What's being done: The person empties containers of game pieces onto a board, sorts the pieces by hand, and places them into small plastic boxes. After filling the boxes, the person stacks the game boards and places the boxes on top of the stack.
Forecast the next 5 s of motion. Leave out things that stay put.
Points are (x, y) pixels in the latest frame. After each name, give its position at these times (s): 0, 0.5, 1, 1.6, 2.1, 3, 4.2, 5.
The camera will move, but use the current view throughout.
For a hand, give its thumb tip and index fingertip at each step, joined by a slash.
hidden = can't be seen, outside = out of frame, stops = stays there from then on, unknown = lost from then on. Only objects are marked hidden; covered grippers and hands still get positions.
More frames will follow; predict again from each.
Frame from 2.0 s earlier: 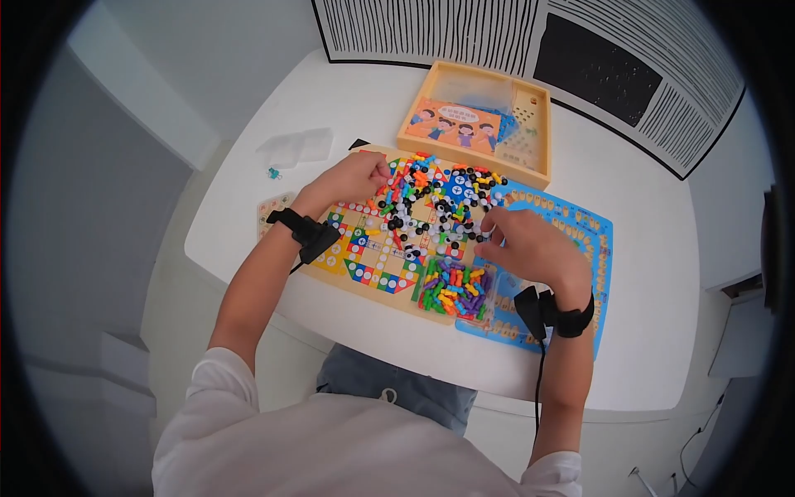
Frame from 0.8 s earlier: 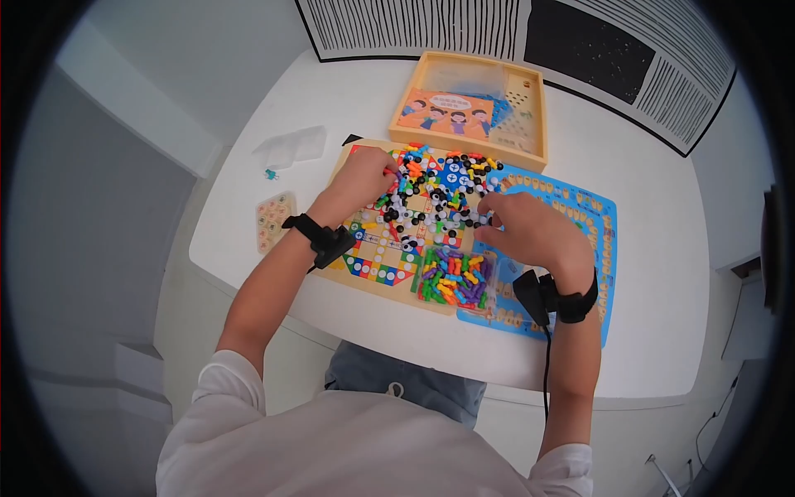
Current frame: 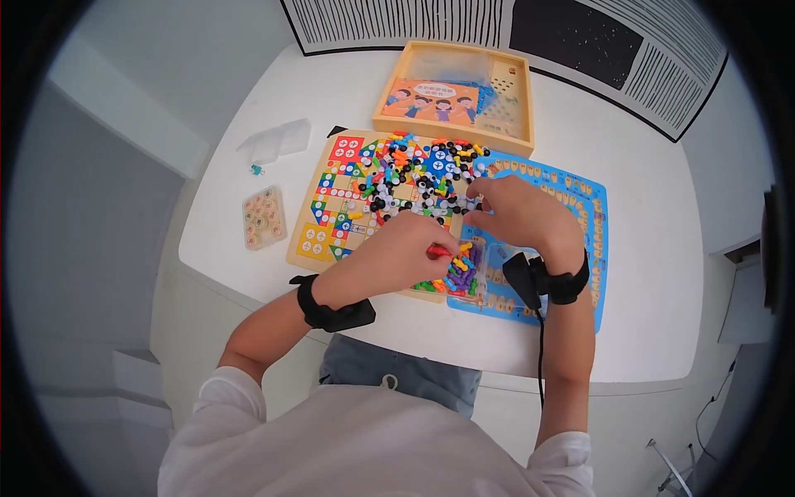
small bunch of orange and red pegs: (397, 145) (397, 145) (402, 149) hidden hidden (381, 149) (442, 233) hidden
left hand: (443, 259)/(450, 250) (450, 260)/(453, 251) (397, 163)/(401, 148) (396, 161)/(401, 152) (396, 153)/(399, 151) (397, 130)/(394, 140) (446, 246)/(429, 252) (449, 140)/(448, 136)

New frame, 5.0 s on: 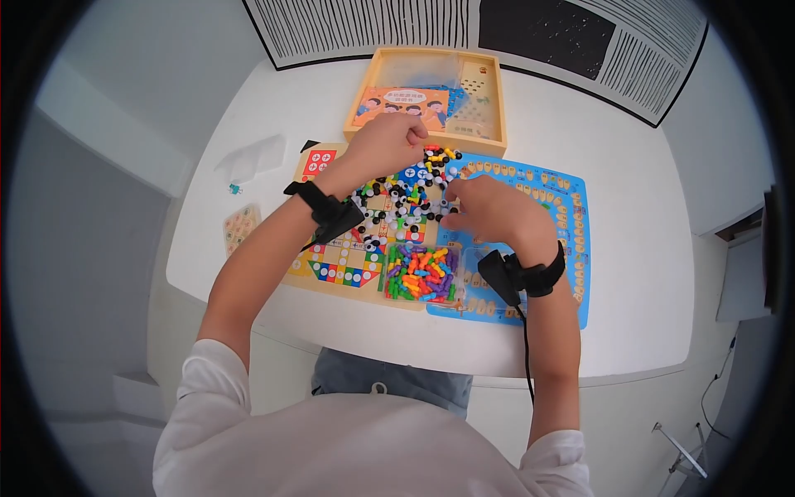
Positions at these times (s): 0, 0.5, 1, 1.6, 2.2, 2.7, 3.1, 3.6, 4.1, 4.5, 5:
small bunch of yellow and red pegs: (434, 154) (434, 154) (434, 154) (434, 154) (445, 152) hidden hidden hidden (426, 209) (416, 267) hidden
left hand: (418, 147)/(417, 143) (428, 149)/(428, 147) (408, 145)/(412, 142) (415, 150)/(417, 148) (436, 154)/(431, 150) (436, 161)/(434, 156) (441, 154)/(444, 152) (439, 164)/(443, 162) (430, 211)/(417, 210) (413, 276)/(407, 264) (407, 288)/(403, 266)
right hand: (450, 223)/(456, 202) (454, 218)/(461, 197) (453, 217)/(461, 196) (453, 217)/(459, 193) (453, 218)/(459, 198) (453, 219)/(459, 198) (454, 218)/(460, 198) (453, 217)/(459, 197) (465, 212)/(471, 191) (453, 218)/(464, 198) (431, 265)/(441, 242)

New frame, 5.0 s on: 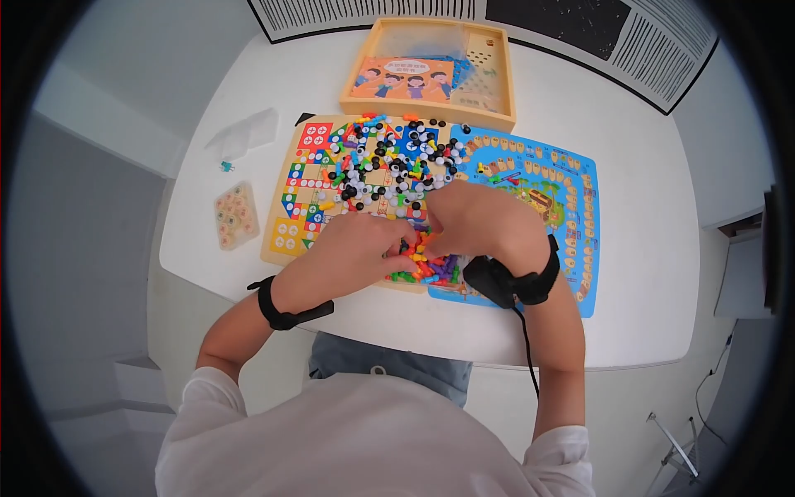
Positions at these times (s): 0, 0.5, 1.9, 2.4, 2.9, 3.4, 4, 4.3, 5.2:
small bunch of red and orange pegs: hidden (356, 120) (369, 117) (370, 117) (369, 118) (368, 118) (423, 237) hidden hidden
left hand: (409, 270)/(405, 246) (353, 171)/(348, 164) (354, 119)/(360, 113) (360, 124)/(368, 114) (362, 124)/(371, 117) (358, 127)/(369, 119) (421, 243)/(431, 236) (438, 248)/(445, 244) (384, 120)/(383, 116)
right hand: (435, 245)/(446, 221) (414, 266)/(426, 249) (417, 265)/(423, 247) (424, 265)/(422, 247) (422, 263)/(420, 246) (423, 263)/(420, 246) (467, 216)/(486, 201) stops

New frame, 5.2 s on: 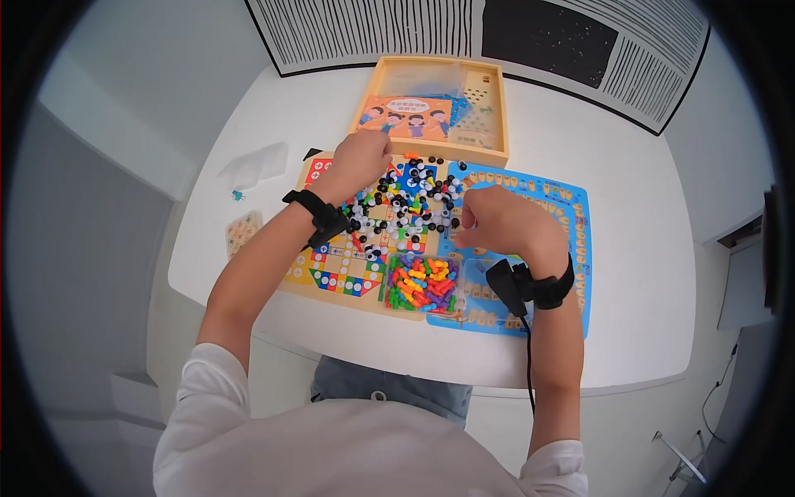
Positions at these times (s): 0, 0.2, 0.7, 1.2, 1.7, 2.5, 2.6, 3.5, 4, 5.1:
orange peg: (411, 155) (411, 155) (413, 156) (424, 204) (437, 271) hidden hidden hidden hidden hidden
left hand: (386, 157)/(385, 154) (382, 158)/(383, 153) (401, 160)/(406, 155) (393, 165)/(402, 157) (430, 278)/(427, 273) (434, 284)/(429, 274) (406, 248)/(400, 240) (375, 179)/(365, 168) (437, 302)/(442, 277) (348, 200)/(343, 191)

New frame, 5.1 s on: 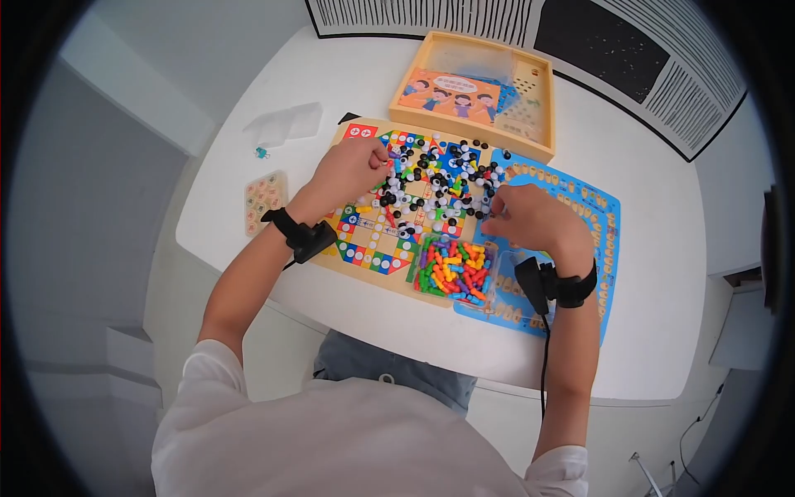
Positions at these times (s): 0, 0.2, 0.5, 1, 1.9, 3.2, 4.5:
small bunch of red and blue pegs: (383, 162) (386, 159) (390, 158) (396, 163) (362, 132) (430, 245) hidden
left hand: (385, 171)/(380, 161) (386, 171)/(382, 160) (389, 170)/(390, 157) (391, 169)/(396, 162) (359, 143)/(361, 135) (431, 255)/(430, 244) (445, 306)/(470, 258)
right hand: (489, 229)/(503, 221) (489, 228)/(503, 220) (490, 228)/(504, 219) (465, 260)/(479, 239) (316, 280)/(311, 270) (439, 203)/(443, 199) (486, 271)/(489, 256)

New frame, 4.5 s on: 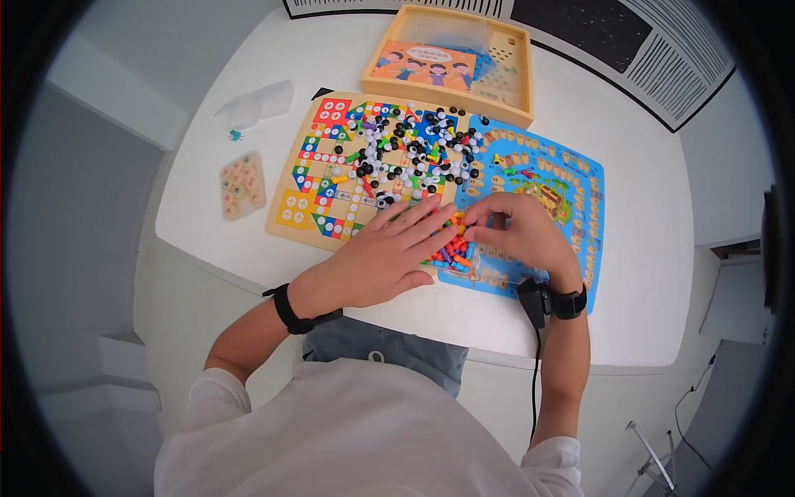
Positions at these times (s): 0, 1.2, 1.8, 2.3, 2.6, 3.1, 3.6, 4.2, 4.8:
clear hinged plastic box of colored pegs: (451, 250) (451, 250) (451, 250) (451, 250) (451, 250) (451, 250) (454, 236) (440, 239) (440, 237)
yellow peg: (339, 180) (339, 181) (354, 159) (376, 171) (448, 228) hidden hidden hidden hidden
left hand: (429, 275)/(451, 224) (340, 182)/(336, 178) (352, 161)/(347, 155) (376, 179)/(375, 167) (435, 233)/(440, 225) (450, 252)/(453, 239) (437, 265)/(447, 246) (406, 270)/(424, 207) (340, 133)/(339, 119)
right hand: (469, 236)/(471, 221) (473, 228)/(473, 221) (475, 227)/(474, 221) (475, 226)/(475, 220) (475, 225)/(475, 220) (475, 226)/(473, 218) (504, 197)/(507, 191) (543, 184)/(529, 207) (535, 175)/(512, 199)

